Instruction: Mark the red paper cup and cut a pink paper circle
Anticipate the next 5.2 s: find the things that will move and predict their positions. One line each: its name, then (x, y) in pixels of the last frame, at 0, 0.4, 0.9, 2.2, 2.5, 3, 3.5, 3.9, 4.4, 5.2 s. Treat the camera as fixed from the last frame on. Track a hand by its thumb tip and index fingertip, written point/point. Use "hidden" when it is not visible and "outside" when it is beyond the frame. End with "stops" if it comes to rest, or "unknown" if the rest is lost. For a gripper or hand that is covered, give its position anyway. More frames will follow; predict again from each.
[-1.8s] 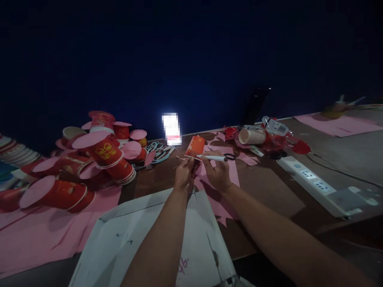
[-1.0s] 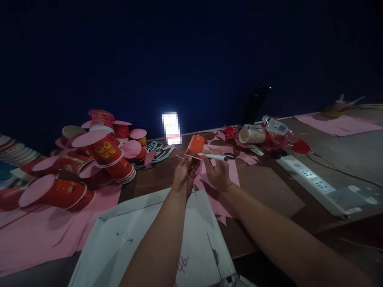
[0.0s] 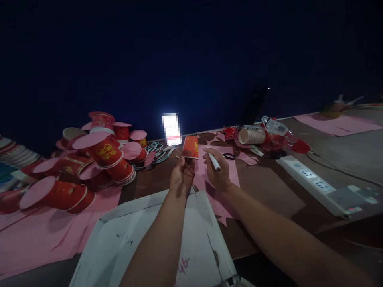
red paper cup: (191, 147) (191, 148) (193, 147) (206, 152) (208, 153) (201, 158) (198, 160) (192, 158) (191, 158) (194, 158)
white marker pen: (214, 161) (207, 163) (207, 163) (220, 151) (218, 152) (215, 156) (211, 158) (214, 156) (214, 160) (212, 159)
left hand: (184, 157)/(184, 156) (182, 158)/(182, 156) (184, 158)/(184, 154) (204, 161)/(205, 159) (205, 162)/(207, 160) (193, 155)/(202, 152) (190, 155)/(198, 152) (179, 153)/(191, 152) (179, 153)/(191, 150) (184, 155)/(193, 153)
right hand: (208, 158)/(204, 151) (200, 162)/(200, 156) (203, 162)/(200, 157) (215, 146)/(209, 147) (214, 146)/(210, 146) (207, 151)/(204, 150) (201, 153)/(199, 152) (205, 152)/(207, 147) (206, 158)/(203, 148) (204, 159)/(199, 153)

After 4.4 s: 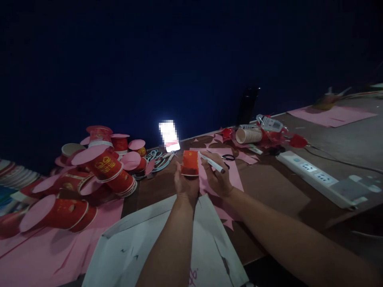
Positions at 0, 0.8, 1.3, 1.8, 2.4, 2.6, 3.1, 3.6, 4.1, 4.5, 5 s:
right hand: (205, 162)/(201, 153) (203, 163)/(198, 157) (204, 162)/(200, 157) (206, 158)/(202, 153) (205, 160)/(202, 155) (204, 161)/(201, 156) (203, 162)/(200, 157) (203, 161)/(201, 157) (203, 162)/(201, 159) (202, 162)/(200, 160) (201, 163)/(199, 162)

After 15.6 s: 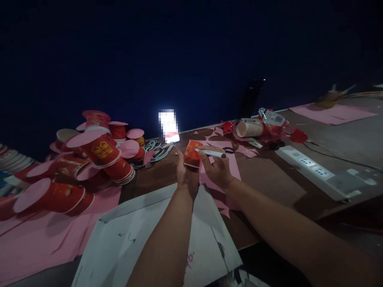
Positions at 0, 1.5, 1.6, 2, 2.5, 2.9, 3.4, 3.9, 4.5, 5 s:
left hand: (180, 150)/(192, 146) (176, 151)/(191, 147) (176, 151)/(192, 147) (203, 153)/(200, 148) (197, 152)/(197, 147) (196, 153)/(198, 148) (198, 153)/(198, 150) stops
right hand: (201, 153)/(199, 151) (205, 145)/(203, 146) unknown

